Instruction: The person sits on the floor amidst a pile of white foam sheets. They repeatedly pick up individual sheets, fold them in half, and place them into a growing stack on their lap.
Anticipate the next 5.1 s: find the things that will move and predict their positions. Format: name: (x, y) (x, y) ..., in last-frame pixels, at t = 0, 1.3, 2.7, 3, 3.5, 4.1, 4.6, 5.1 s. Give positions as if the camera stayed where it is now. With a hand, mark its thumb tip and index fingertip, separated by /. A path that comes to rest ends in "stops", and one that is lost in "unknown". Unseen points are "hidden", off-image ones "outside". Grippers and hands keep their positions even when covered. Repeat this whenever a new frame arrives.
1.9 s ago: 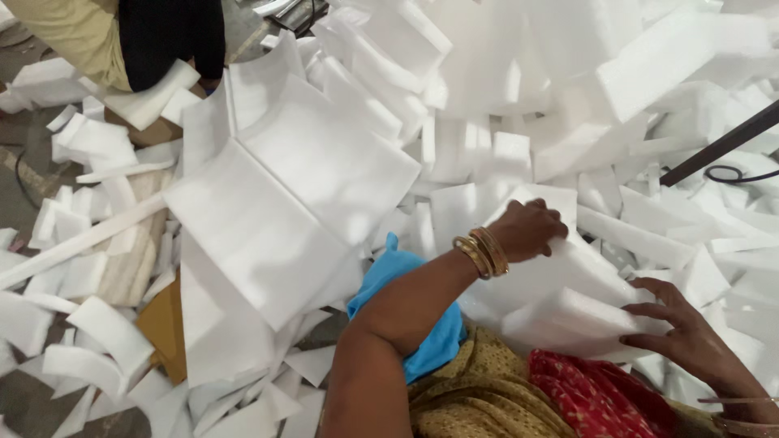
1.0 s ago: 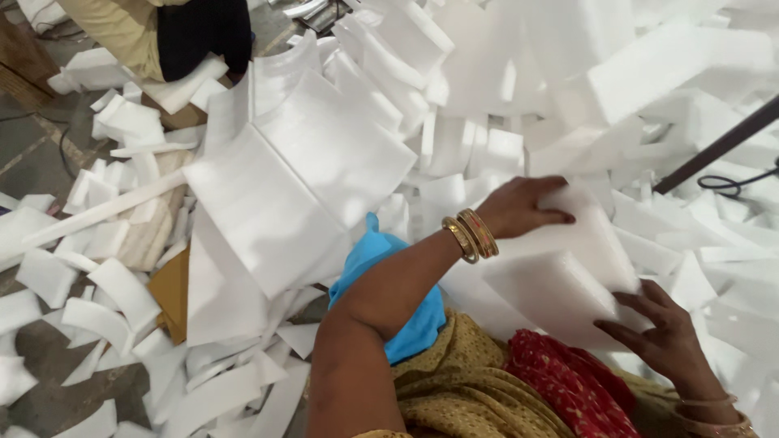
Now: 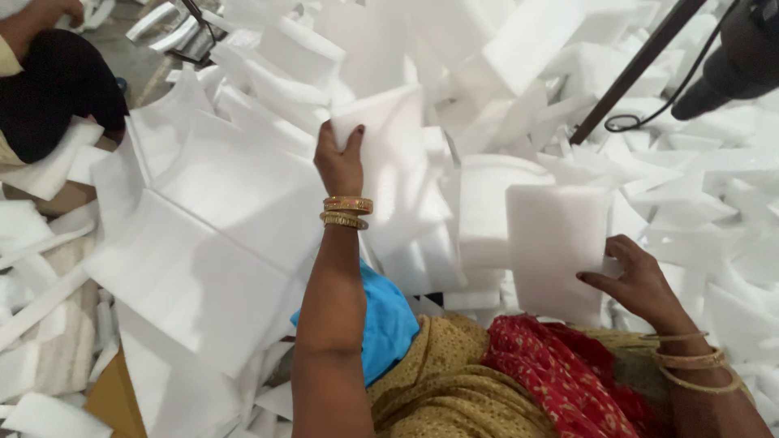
rectangular white foam sheet: (557, 252) (615, 228) (583, 307) (644, 262) (524, 253) (465, 207) (490, 224) (519, 289)
rectangular white foam sheet: hidden (482, 228) (511, 215) (504, 207) (577, 253) (550, 225) (548, 222) (549, 292)
white foam sheet with curved edge: (389, 170) (329, 166) stops
curved square white foam sheet: (493, 207) hidden (473, 230) (426, 183) (435, 172) stops
left hand: (360, 126)/(342, 117) (453, 207)/(462, 195) (449, 185)/(443, 182) (381, 144)/(371, 135) (536, 232)/(516, 165) (451, 160)/(441, 144) (467, 177)/(434, 153) (525, 229)/(525, 200)
right hand: (580, 277)/(594, 253) (617, 270)/(618, 263) (580, 306)/(583, 280) (610, 282)/(622, 268) (542, 287)/(548, 256) (586, 261)/(585, 237) (562, 296)/(563, 244) (573, 290)/(568, 243)

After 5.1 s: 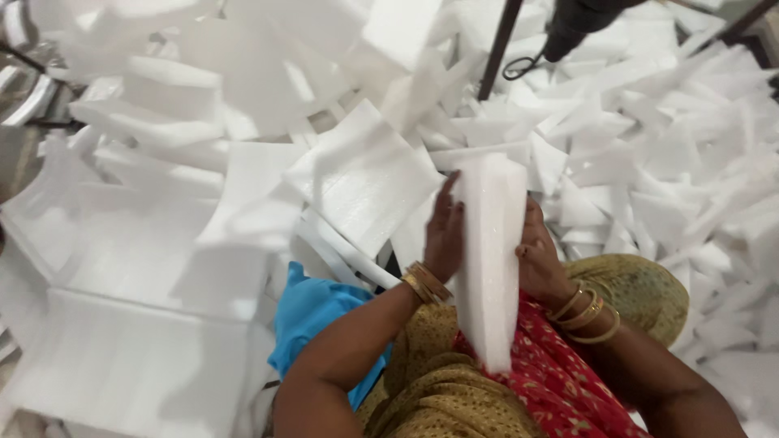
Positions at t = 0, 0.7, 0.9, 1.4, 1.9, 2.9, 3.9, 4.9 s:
rectangular white foam sheet: (475, 262) (464, 244) (470, 250) (468, 251) (476, 240) (515, 137) (493, 232) (467, 203)
rectangular white foam sheet: (503, 255) (518, 238) (510, 244) (502, 249) (511, 241) (547, 139) (529, 230) hidden
left hand: (463, 201)/(456, 172) (482, 201)/(459, 148) (486, 209)/(464, 152) (476, 217)/(455, 162) (483, 205)/(468, 152) (497, 60)/(538, 69) (487, 182)/(470, 140) (416, 268)/(425, 265)
right hand: (523, 247)/(508, 201) (522, 218)/(527, 182) (524, 212)/(531, 180) (518, 202)/(530, 166) (526, 196)/(538, 159) (554, 65)/(534, 80) (533, 170)/(534, 149) (570, 178)/(544, 136)

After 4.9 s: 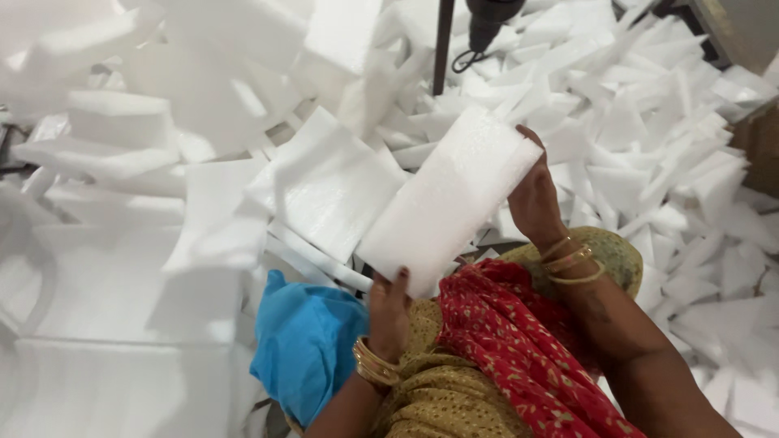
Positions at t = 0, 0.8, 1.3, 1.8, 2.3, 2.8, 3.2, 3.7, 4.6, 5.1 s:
rectangular white foam sheet: (448, 201) (474, 268) (472, 272) (466, 237) (460, 168) (477, 201) (480, 226) (436, 190) (418, 205) (386, 249)
left hand: (404, 270)/(413, 266) (437, 225)/(426, 196) (471, 244)/(452, 200) (465, 212)/(449, 168) (462, 131)/(447, 97) (474, 174)/(456, 134) (477, 203)/(456, 167) (425, 167)/(391, 141) (383, 179)/(333, 129) (366, 197)/(341, 196)
right hand: (545, 169)/(518, 128) (516, 197)/(482, 170) (513, 184)/(486, 191) (513, 144)/(490, 154) (522, 47)/(482, 67) (516, 83)/(484, 113) (515, 117)/(482, 142) (474, 157)/(460, 144) (465, 166)/(449, 145) (422, 154)/(428, 141)

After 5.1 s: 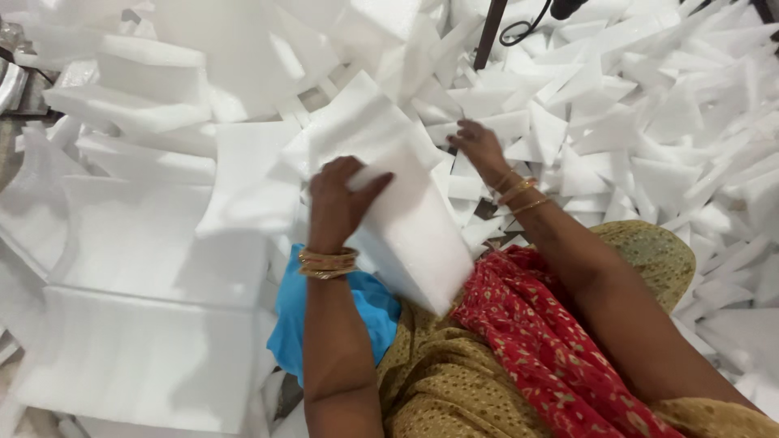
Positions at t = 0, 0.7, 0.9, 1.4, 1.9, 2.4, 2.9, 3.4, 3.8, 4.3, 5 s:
rectangular white foam sheet: (408, 231) (381, 219) (379, 218) (353, 201) (361, 210) (381, 201) (420, 207) (455, 255) (456, 259) (451, 248) (449, 254)
curved square white foam sheet: (363, 134) (362, 140) (372, 135) (436, 131) (429, 127) stops
flat white foam slab: hidden hidden (440, 230) (440, 230) (439, 206) (474, 175) (534, 155) (549, 150) (573, 197) (585, 208) (584, 211)
left hand: (391, 177)/(365, 175) (357, 172)/(328, 181) (348, 172)/(320, 179) (315, 163)/(291, 185) (324, 169)/(294, 182) (348, 160)/(322, 182) (391, 154)/(369, 156) (406, 182)/(414, 170) (408, 184)/(427, 176) (448, 170)/(453, 160) (441, 173)/(444, 165)
right hand: (449, 137)/(456, 124) (417, 170)/(436, 145) (433, 155)/(438, 142) (494, 150)/(506, 121) (443, 207)/(460, 212) (476, 191)/(489, 179) (541, 194)/(563, 162) (550, 213)/(575, 171) (562, 243)/(584, 205) (539, 244)/(558, 209) (540, 249)/(556, 213)

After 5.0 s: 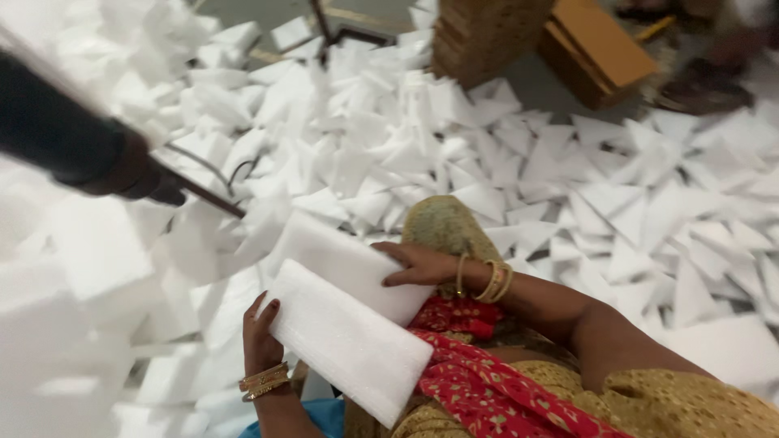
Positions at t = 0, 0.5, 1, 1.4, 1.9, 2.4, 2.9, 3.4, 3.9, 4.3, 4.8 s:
rectangular white foam sheet: (348, 341) (304, 332) (304, 353) (330, 358) (339, 357) (347, 361) (342, 352) (341, 339) (303, 282) (237, 243) (302, 290)
flat white foam slab: (355, 262) (276, 261) (353, 219) (340, 314) (350, 310) (353, 317) (354, 312) (349, 300) (294, 257) (231, 218) (288, 271)
left hand: (275, 302)/(275, 289) (219, 323)/(208, 316) (222, 341)/(221, 332) (253, 332)/(251, 320) (250, 335)/(251, 322) (278, 356)/(259, 324) (266, 346)/(252, 318) (268, 321)/(254, 295) (237, 254)/(232, 234) (157, 222)/(143, 203) (230, 261)/(223, 246)
right hand: (383, 283)/(369, 245) (353, 276)/(330, 231) (410, 229)/(388, 199) (363, 301)/(334, 285) (353, 289)/(332, 274) (341, 302)/(317, 285) (342, 284)/(318, 265) (341, 286)/(316, 266) (293, 252)/(271, 232) (224, 197)/(204, 176) (289, 237)/(260, 207)

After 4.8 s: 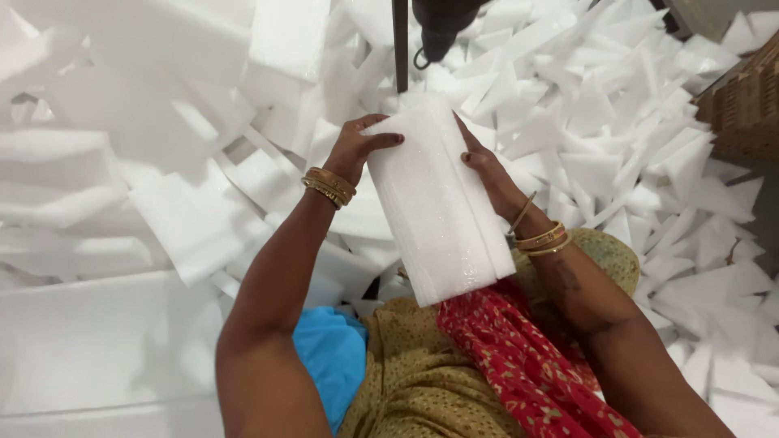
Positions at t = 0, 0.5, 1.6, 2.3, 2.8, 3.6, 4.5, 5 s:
rectangular white foam sheet: (428, 209) (415, 238) (407, 167) (437, 251) (440, 196) (453, 161) (424, 209) (257, 119)
flat white foam slab: (472, 189) (452, 220) (414, 192) (400, 240) (407, 192) (422, 160) hidden hidden
left hand: (402, 138)/(399, 122) (375, 175)/(375, 157) (343, 202)/(346, 194) (421, 196)/(408, 147) (428, 140)/(411, 104) (433, 88)/(411, 69) (411, 103)/(396, 74) (252, 157)/(179, 127)
right hand: (462, 160)/(452, 115) (434, 195)/(426, 146) (488, 157)/(486, 150) (493, 195)/(476, 172) (478, 152)/(471, 124) (476, 98)/(473, 82) (410, 154)/(403, 143) (419, 156)/(403, 150)

